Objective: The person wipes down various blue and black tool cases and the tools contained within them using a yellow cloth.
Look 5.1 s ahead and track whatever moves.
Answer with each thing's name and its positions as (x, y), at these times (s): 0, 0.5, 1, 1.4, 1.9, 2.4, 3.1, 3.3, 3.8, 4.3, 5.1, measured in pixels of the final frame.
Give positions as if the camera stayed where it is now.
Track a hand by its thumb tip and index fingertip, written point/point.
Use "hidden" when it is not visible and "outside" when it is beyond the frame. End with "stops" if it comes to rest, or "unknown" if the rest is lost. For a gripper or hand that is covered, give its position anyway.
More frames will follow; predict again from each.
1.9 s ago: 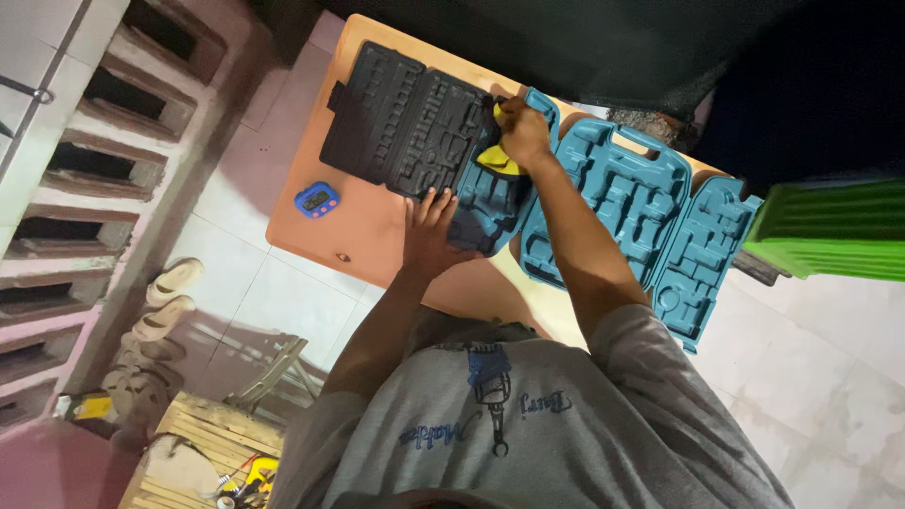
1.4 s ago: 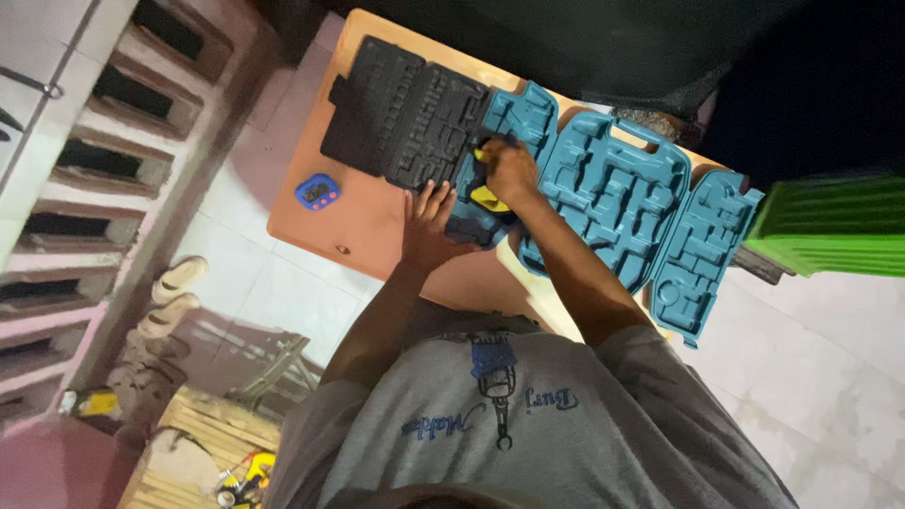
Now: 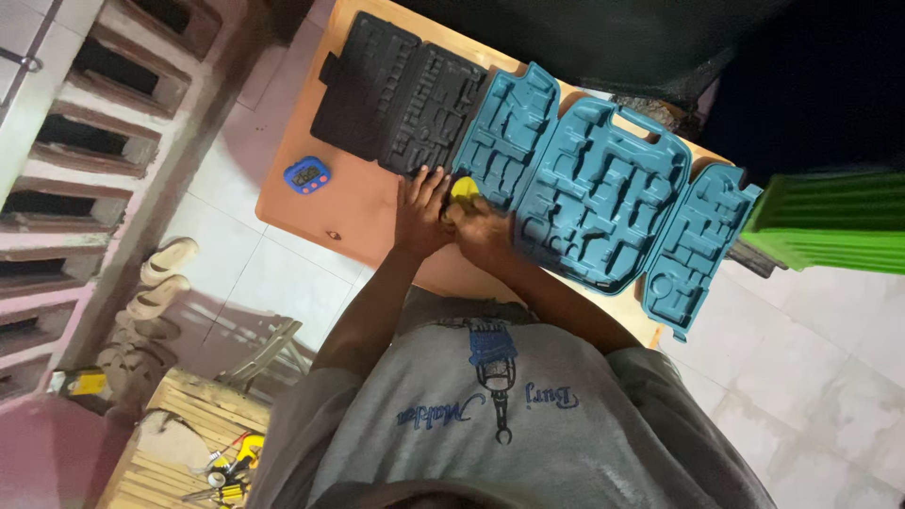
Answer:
yellow cloth: (462, 195) (499, 216) (488, 242) (487, 236) (506, 159) (499, 140) (526, 180) (540, 133) (535, 138) (545, 109) (528, 120)
left hand: (464, 231)/(445, 179) (469, 236)/(447, 179) (472, 234)/(446, 178) (472, 233)/(446, 177) (474, 241)/(460, 191) (476, 241)/(459, 189) stops
right hand: (459, 225)/(453, 213) (504, 204)/(506, 187) (481, 237)/(482, 221) (480, 223)/(479, 210) (472, 206)/(480, 166) (487, 166)/(485, 137) (533, 148)/(535, 134) (534, 136)/(535, 118) (527, 146)/(529, 128) (521, 126)/(529, 106) (526, 105)/(536, 92)

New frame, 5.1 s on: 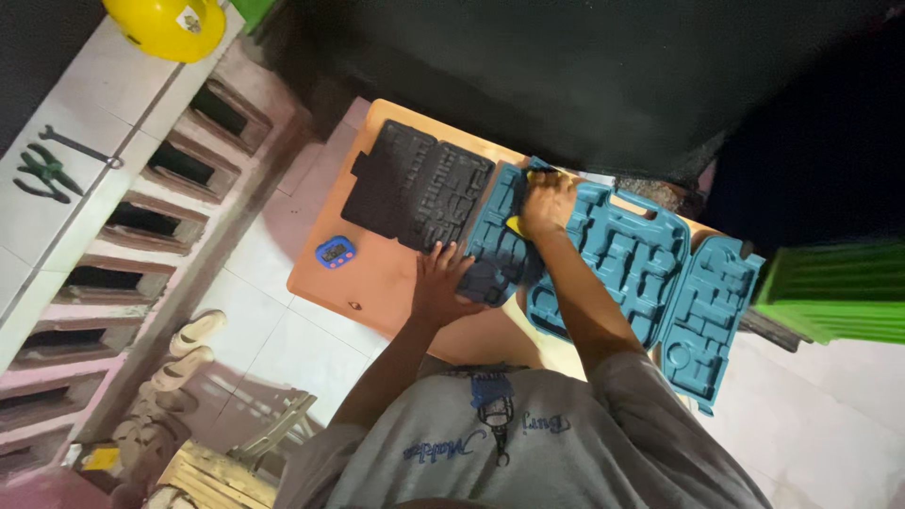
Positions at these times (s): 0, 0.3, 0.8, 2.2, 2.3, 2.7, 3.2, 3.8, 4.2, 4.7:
yellow cloth: (534, 202) (526, 178) (523, 182) (589, 198) (587, 199) (591, 202) (566, 217) (576, 239) (575, 255) (567, 263)
left hand: (484, 308)/(469, 258) (486, 309)/(470, 259) (486, 309)/(471, 259) (482, 309)/(471, 259) (481, 309)/(470, 260) (482, 309)/(470, 258) (486, 294)/(469, 244) (529, 329)/(516, 283) stops
right hand: (531, 190)/(540, 179) (506, 189)/(512, 179) (511, 209)/(502, 189) (571, 212)/(584, 191) (570, 217)/(580, 196) (577, 208)/(587, 200) (555, 230)/(560, 218) (573, 251)/(568, 233) (567, 261)/(558, 242) (565, 272)/(556, 257)

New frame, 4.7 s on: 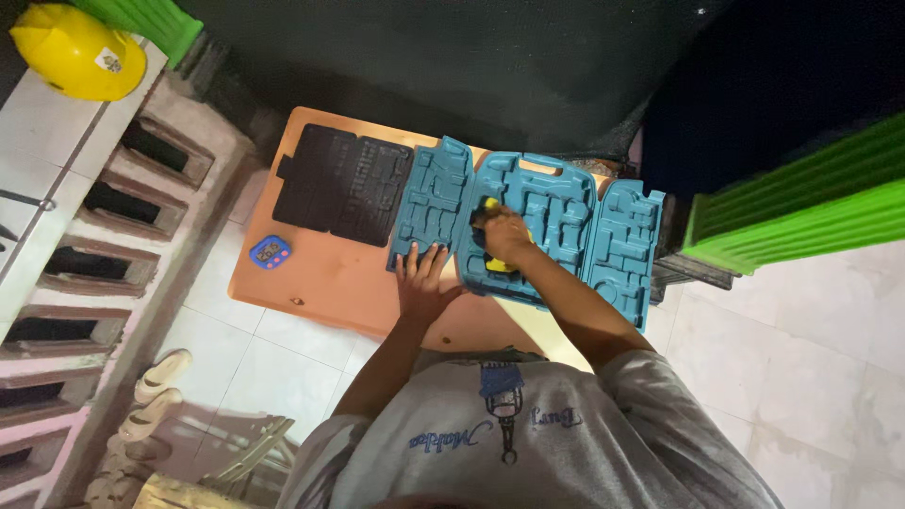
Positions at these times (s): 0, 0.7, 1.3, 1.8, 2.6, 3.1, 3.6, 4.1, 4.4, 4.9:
yellow cloth: (492, 230) (488, 244) (487, 269) (494, 285) (499, 252) (518, 229) (534, 187) (528, 201) (529, 212) (528, 238)
left hand: (467, 290)/(442, 249) (467, 291)/(443, 253) (465, 292)/(444, 251) (468, 291)/(443, 251) (469, 294)/(443, 251) (486, 304)/(463, 258) (488, 300)/(469, 262) stops
right hand: (492, 239)/(482, 227) (480, 266)/(474, 257) (485, 287)/(479, 273) (489, 283)/(478, 274) (491, 277)/(482, 260) (514, 255)/(505, 232) (524, 196)/(526, 185) (517, 229)/(513, 211) (511, 239)/(505, 225) (511, 260)/(504, 247)

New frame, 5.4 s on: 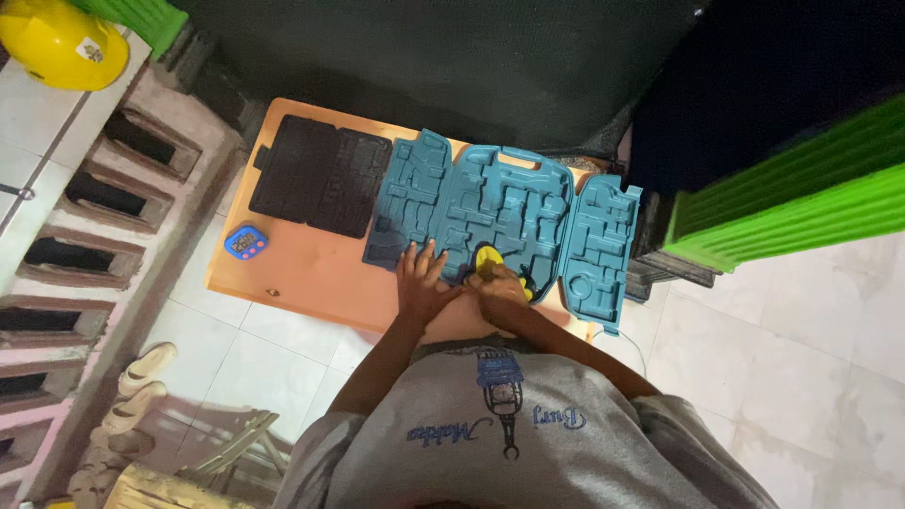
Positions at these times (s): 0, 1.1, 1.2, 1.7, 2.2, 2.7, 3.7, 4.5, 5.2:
yellow cloth: (493, 264) (469, 250) (468, 250) (490, 262) (493, 252) (507, 265) (496, 257) (506, 245) (506, 267)
right hand: (485, 287)/(479, 277) (450, 266)/(443, 250) (448, 269)/(441, 252) (479, 284)/(474, 266) (472, 276)/(469, 260) (497, 287)/(493, 266) (477, 276)/(475, 260) (488, 263)/(484, 253) (515, 298)/(514, 298)

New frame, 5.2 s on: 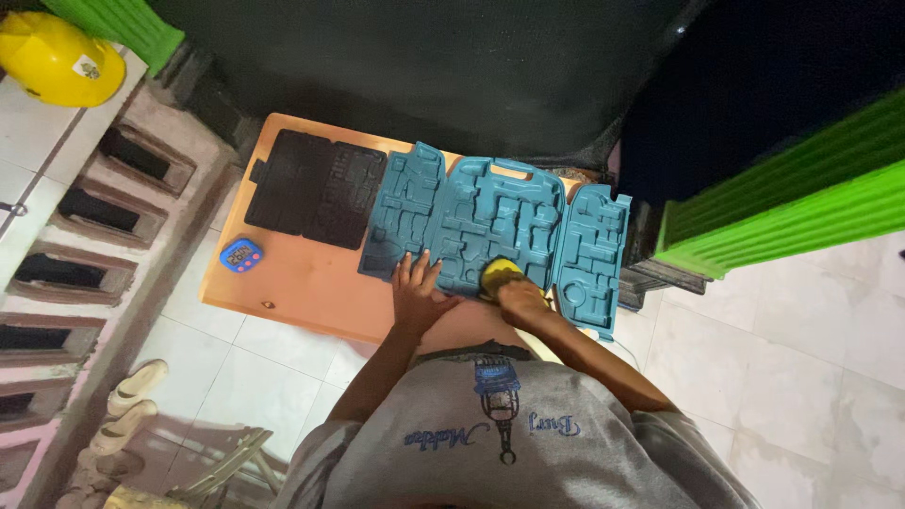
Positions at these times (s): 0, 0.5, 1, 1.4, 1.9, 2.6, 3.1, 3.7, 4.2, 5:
yellow cloth: (501, 274) (531, 262) (517, 254) (502, 253) (522, 240) (517, 242) (521, 236) (518, 232) (528, 227) (502, 184)
left hand: (462, 299)/(437, 263) (464, 300)/(437, 263) (465, 298)/(438, 262) (463, 298)/(436, 262) (488, 310)/(483, 276) stops
right hand: (510, 305)/(510, 304) (519, 274)/(518, 259) (510, 274)/(508, 264) (495, 282)/(485, 265) (511, 262)/(511, 246) (499, 260)/(507, 247) (495, 260)/(501, 244) (491, 253)/(499, 235) (527, 225)/(534, 212) (495, 192)/(501, 174)

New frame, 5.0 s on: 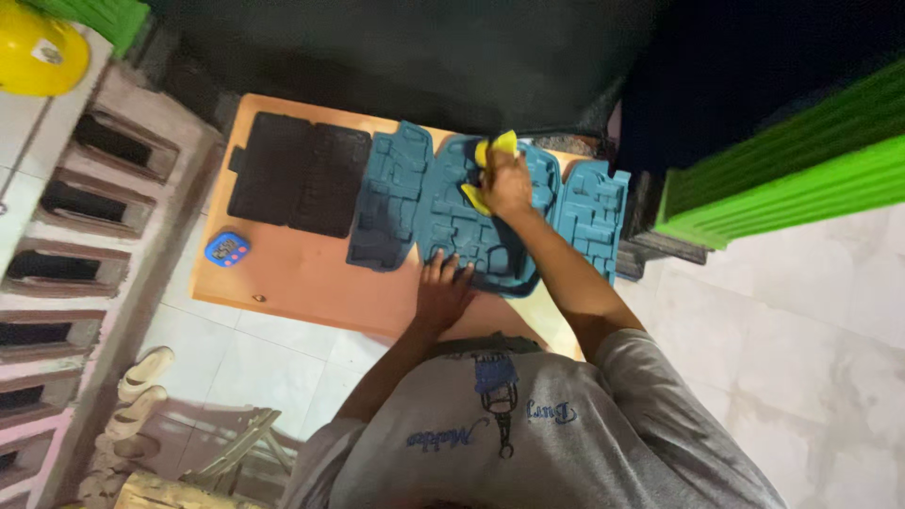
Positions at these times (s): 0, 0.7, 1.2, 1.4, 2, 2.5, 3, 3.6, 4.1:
yellow cloth: (492, 165) (484, 205) (526, 190) (547, 188) (531, 176) (545, 173) (527, 203) (512, 216) (514, 220)
right hand: (485, 174)/(490, 155) (482, 205)/(481, 190) (529, 191)/(524, 178) (549, 183)/(545, 171) (524, 204)/(524, 185) (537, 197)/(535, 182) (526, 211)/(525, 189) (491, 236)/(489, 218) (497, 236)/(492, 223)

